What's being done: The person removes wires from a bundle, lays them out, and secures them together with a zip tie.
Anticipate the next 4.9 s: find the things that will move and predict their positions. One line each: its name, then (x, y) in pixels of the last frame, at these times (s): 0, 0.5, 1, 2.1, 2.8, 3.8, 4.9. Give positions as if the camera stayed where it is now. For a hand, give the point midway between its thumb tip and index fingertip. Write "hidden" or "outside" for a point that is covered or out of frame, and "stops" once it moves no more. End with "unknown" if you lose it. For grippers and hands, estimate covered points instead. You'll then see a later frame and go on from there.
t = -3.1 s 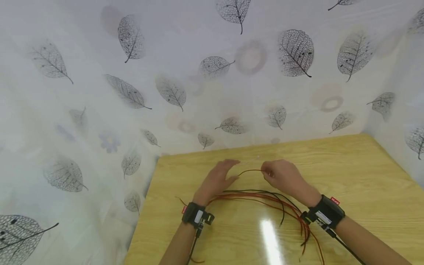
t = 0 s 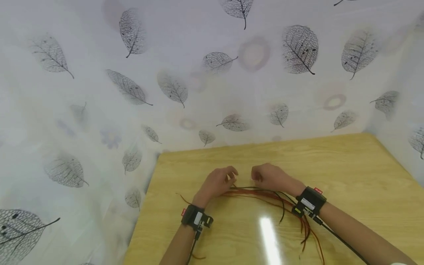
white zip tie: hidden hidden (243, 186) (237, 200) (237, 219) (242, 202) (248, 191)
left hand: (236, 178) (238, 183) (240, 184) (237, 203) (240, 215) (244, 204) (249, 201)
right hand: (253, 181) (246, 184) (245, 182) (249, 192) (252, 189) (249, 189) (248, 179)

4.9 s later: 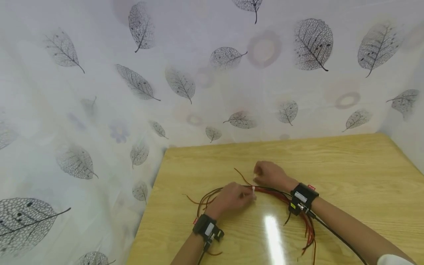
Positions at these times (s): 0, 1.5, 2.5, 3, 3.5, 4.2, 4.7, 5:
left hand: (255, 200) (253, 189) (252, 188) (252, 177) (252, 178) (253, 177) (253, 179) (254, 182)
right hand: (254, 177) (252, 179) (251, 179) (250, 178) (250, 177) (251, 176) (251, 172) (251, 168)

